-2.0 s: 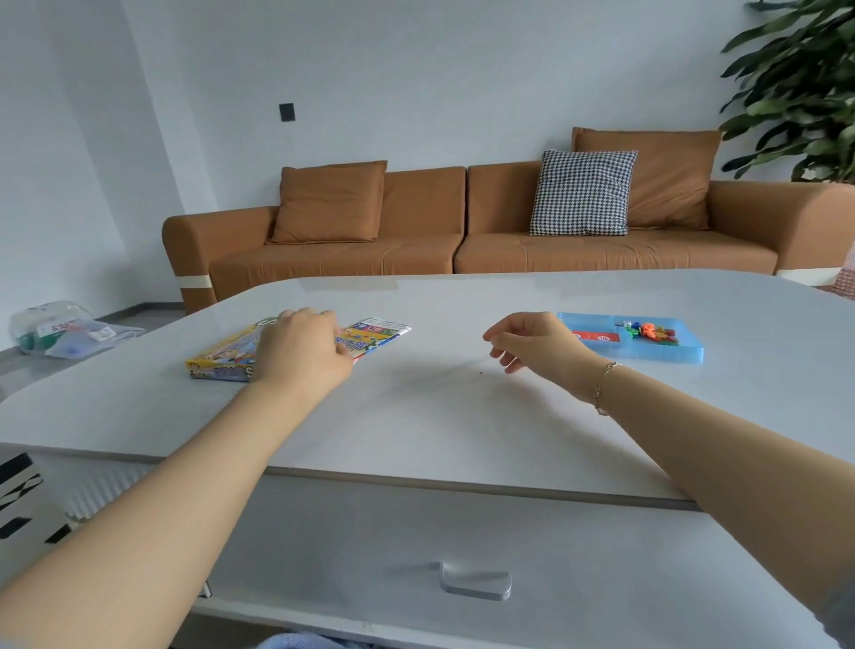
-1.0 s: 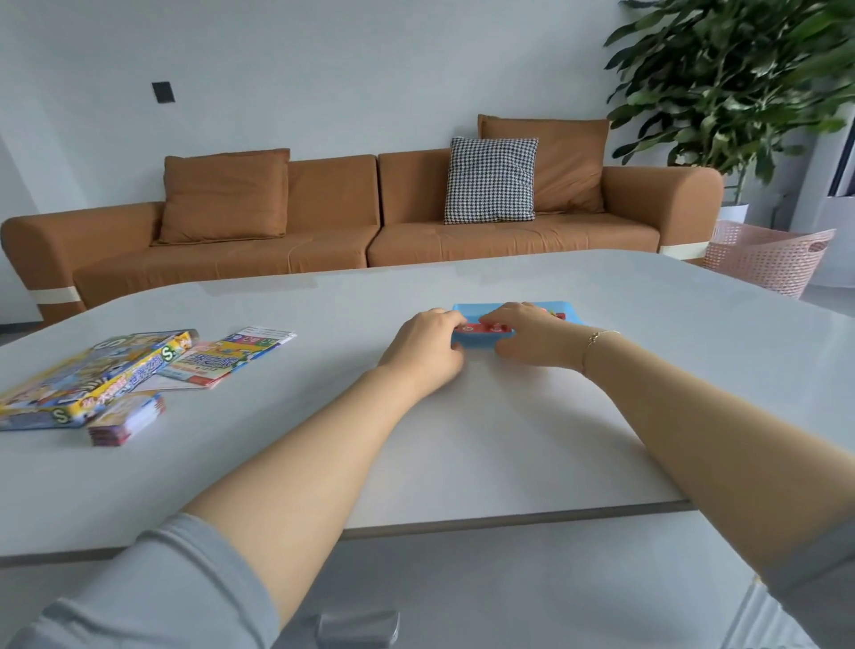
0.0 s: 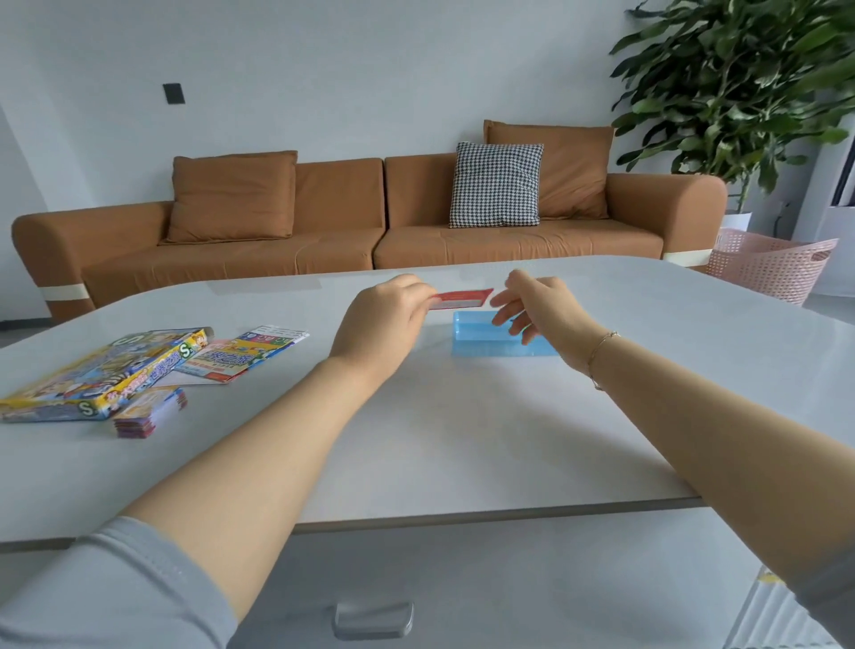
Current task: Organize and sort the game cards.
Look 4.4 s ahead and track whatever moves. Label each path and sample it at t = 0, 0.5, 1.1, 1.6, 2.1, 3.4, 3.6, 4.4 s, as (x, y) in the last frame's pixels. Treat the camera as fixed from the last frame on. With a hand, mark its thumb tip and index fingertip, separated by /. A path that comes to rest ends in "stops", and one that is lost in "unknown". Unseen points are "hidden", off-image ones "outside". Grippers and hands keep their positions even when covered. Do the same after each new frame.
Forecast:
stack of red cards: (460, 298) (422, 324) (409, 335) (414, 334) (418, 338) stops
left hand: (433, 294)/(435, 295) (429, 335)/(423, 314) (419, 351)/(427, 354) (416, 342)/(423, 348) (422, 347)/(424, 348) stops
right hand: (503, 285)/(488, 309) (433, 289)/(433, 302) (428, 315)/(442, 329) (420, 310)/(433, 321) (427, 310)/(433, 318) (422, 307)/(425, 312) stops

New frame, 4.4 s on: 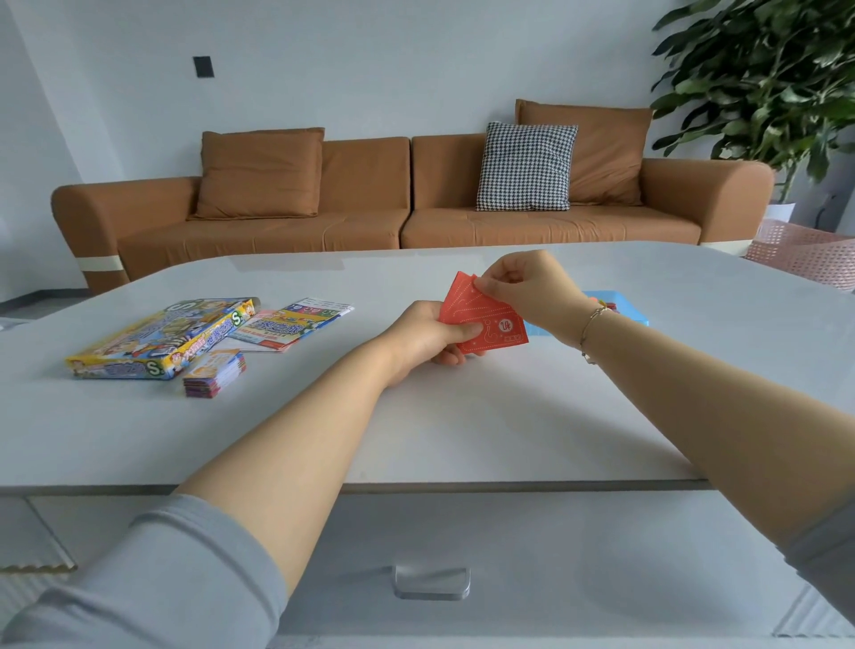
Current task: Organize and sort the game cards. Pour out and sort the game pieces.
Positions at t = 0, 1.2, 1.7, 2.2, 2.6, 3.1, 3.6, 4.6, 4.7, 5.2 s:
stack of red cards: (482, 316) (486, 318) (462, 287) (481, 329) (479, 328) (477, 321) (435, 319) hidden hidden (285, 365)
pile of small colorful tokens: hidden hidden hidden (604, 307) (604, 307) (604, 307) (604, 307) (604, 307) (604, 307) (580, 312)
left hand: (482, 326)/(478, 328) (484, 329)/(480, 332) (456, 296)/(457, 305) (464, 334)/(473, 312) (456, 329)/(459, 312) (460, 327)/(458, 319) (436, 335)/(432, 321) (300, 328)/(299, 311) (317, 310)/(317, 297) (496, 303)/(506, 294)
right hand: (476, 279)/(482, 289) (469, 278)/(473, 286) (526, 267)/(497, 278) (515, 336)/(510, 343) (503, 337)/(497, 334) (498, 311)/(498, 325) (457, 314)/(456, 325) (468, 309)/(463, 322) (494, 294)/(487, 304) (591, 303)/(591, 320)

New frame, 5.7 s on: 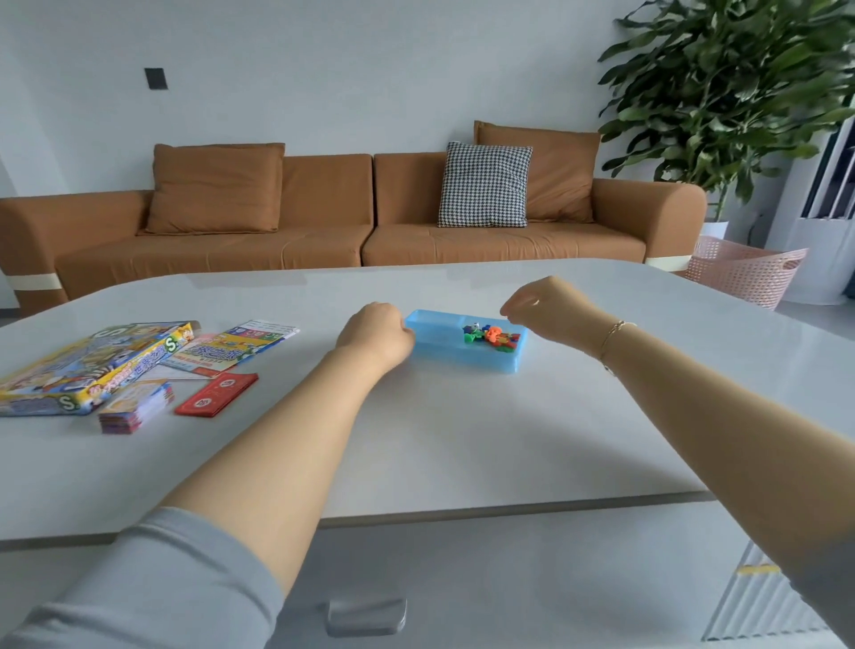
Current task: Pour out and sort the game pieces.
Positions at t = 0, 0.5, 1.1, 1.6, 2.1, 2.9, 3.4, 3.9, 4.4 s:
blue plastic tray: (464, 340) (447, 335) (443, 311) (427, 310) (442, 302) (566, 314) (567, 310) (455, 266) (101, 297)
pile of small colorful tokens: (492, 339) (478, 332) (467, 341) (462, 360) (481, 366) stops
left hand: (397, 329)/(394, 343) (381, 328)/(390, 339) (399, 329)/(389, 307) (393, 334)/(395, 311) (437, 327)/(446, 333) (510, 362)/(513, 364) (506, 345)/(512, 355) (436, 293)/(443, 268) (140, 287)/(154, 284)
right hand: (516, 312)/(513, 316) (499, 330)/(503, 326) (490, 293)/(487, 268) (475, 315)/(464, 289) (488, 307)/(481, 280) (600, 311)/(616, 332) (554, 335)/(561, 328) (496, 297)/(495, 291) (431, 309)/(413, 298)

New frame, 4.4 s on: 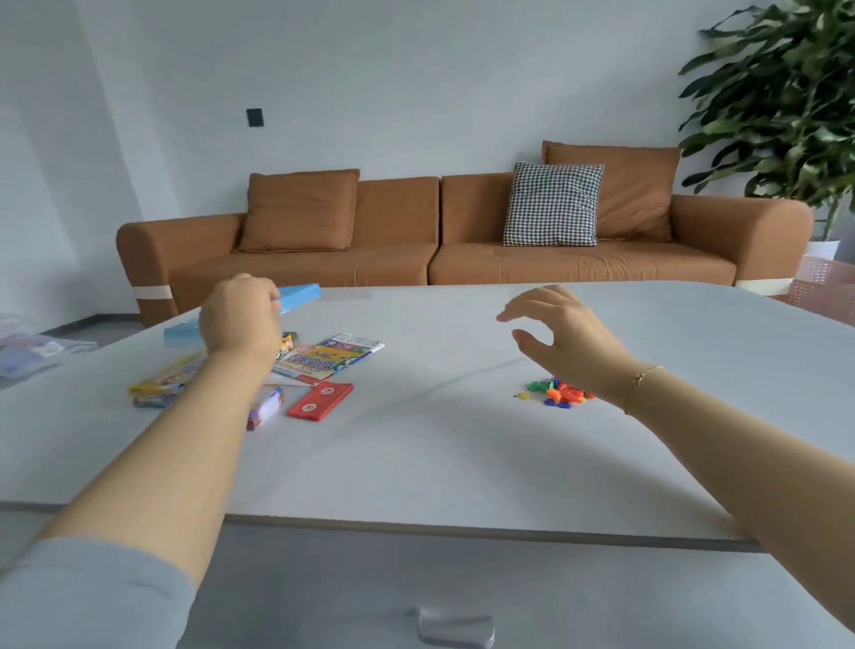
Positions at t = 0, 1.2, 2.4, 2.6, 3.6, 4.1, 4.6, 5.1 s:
blue plastic tray: (246, 313) (244, 353) stops
orange game pawn: hidden hidden (526, 330) (517, 352) (516, 357) (515, 360) (523, 363) (458, 340)
red game figure: hidden hidden (598, 355) (604, 342) (578, 359) (578, 359) (579, 359) (536, 332)
green game pawn: (538, 387) (538, 387) (538, 387) (538, 387) (542, 380) (488, 356) (511, 352) hidden
blue game pawn: hidden hidden (560, 386) (560, 386) (564, 381) (612, 351) (590, 353) (546, 331)
left hand: (261, 304)/(271, 301) (566, 385)/(557, 375) (538, 338)/(527, 334) (523, 360)/(522, 356) (534, 384)/(528, 375) (487, 360)/(491, 358) (531, 362)/(521, 352) (461, 340)/(454, 342)
right hand: (518, 331)/(500, 320) (586, 390)/(573, 382) (596, 358)/(597, 355) (597, 340)/(604, 341) (569, 387)/(566, 386) (621, 350)/(620, 356) (578, 366)/(575, 356) (532, 340)/(536, 343)

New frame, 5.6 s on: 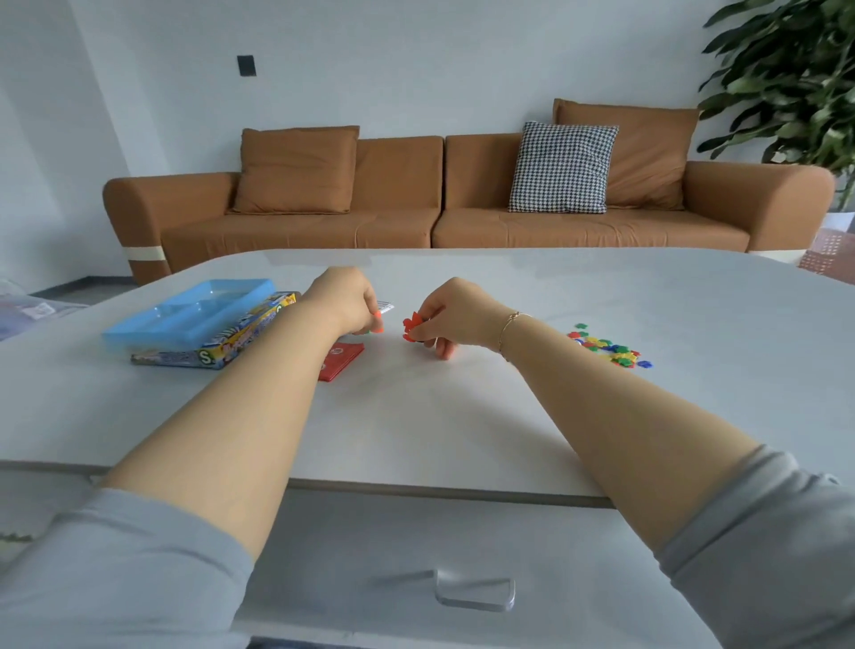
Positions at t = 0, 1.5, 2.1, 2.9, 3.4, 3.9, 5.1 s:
red game figure: (413, 327) (379, 331) stops
small white die: (574, 345) (574, 345) (575, 345) (575, 345) (473, 348) (375, 352) (375, 352)
left hand: (379, 330)/(377, 326) (413, 271)/(426, 275) (592, 318)/(593, 328) (518, 281)/(533, 290) (374, 261)/(397, 262) (374, 251)/(395, 255) (522, 329)/(563, 337)
right hand: (413, 337)/(421, 340) (506, 303)/(518, 321) (646, 326)/(624, 330) (568, 339)/(568, 340) (407, 353)/(412, 352) (379, 326)/(397, 332) (635, 330)/(579, 339)

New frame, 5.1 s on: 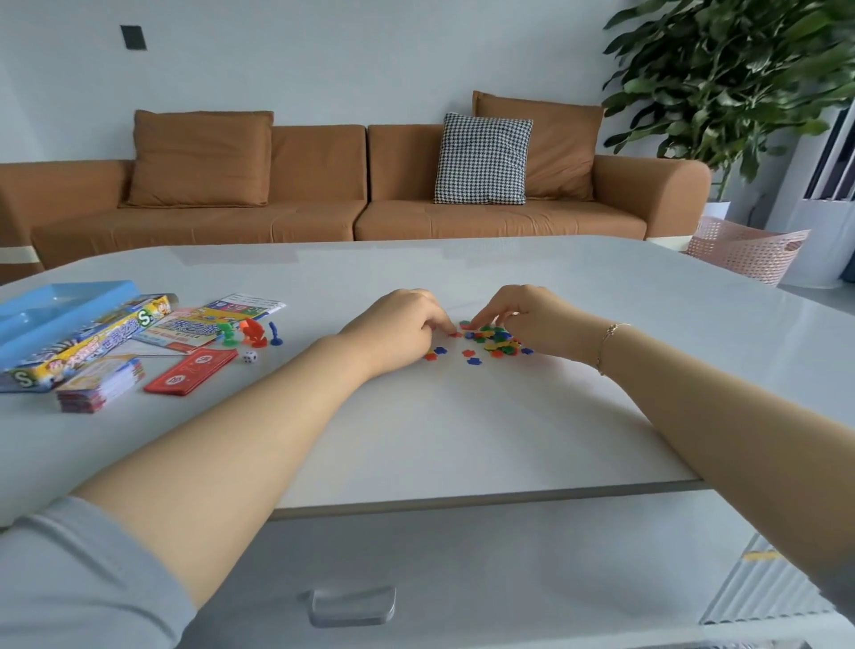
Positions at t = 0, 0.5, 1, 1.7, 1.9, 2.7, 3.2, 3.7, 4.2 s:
left hand: (411, 322)/(455, 328) (415, 316)/(459, 315) (414, 319)/(456, 328) (426, 318)/(465, 314) (438, 325)/(478, 328) (454, 318)/(481, 316) (445, 328)/(473, 333) (422, 322)/(467, 325) (462, 335)/(489, 341)
right hand: (520, 318)/(469, 330) (525, 316)/(477, 320) (549, 325)/(496, 330) (531, 325)/(496, 324) (544, 322)/(496, 320) (555, 323)/(498, 330) (549, 324)/(497, 329) (562, 316)/(511, 326) (566, 326)/(516, 333)

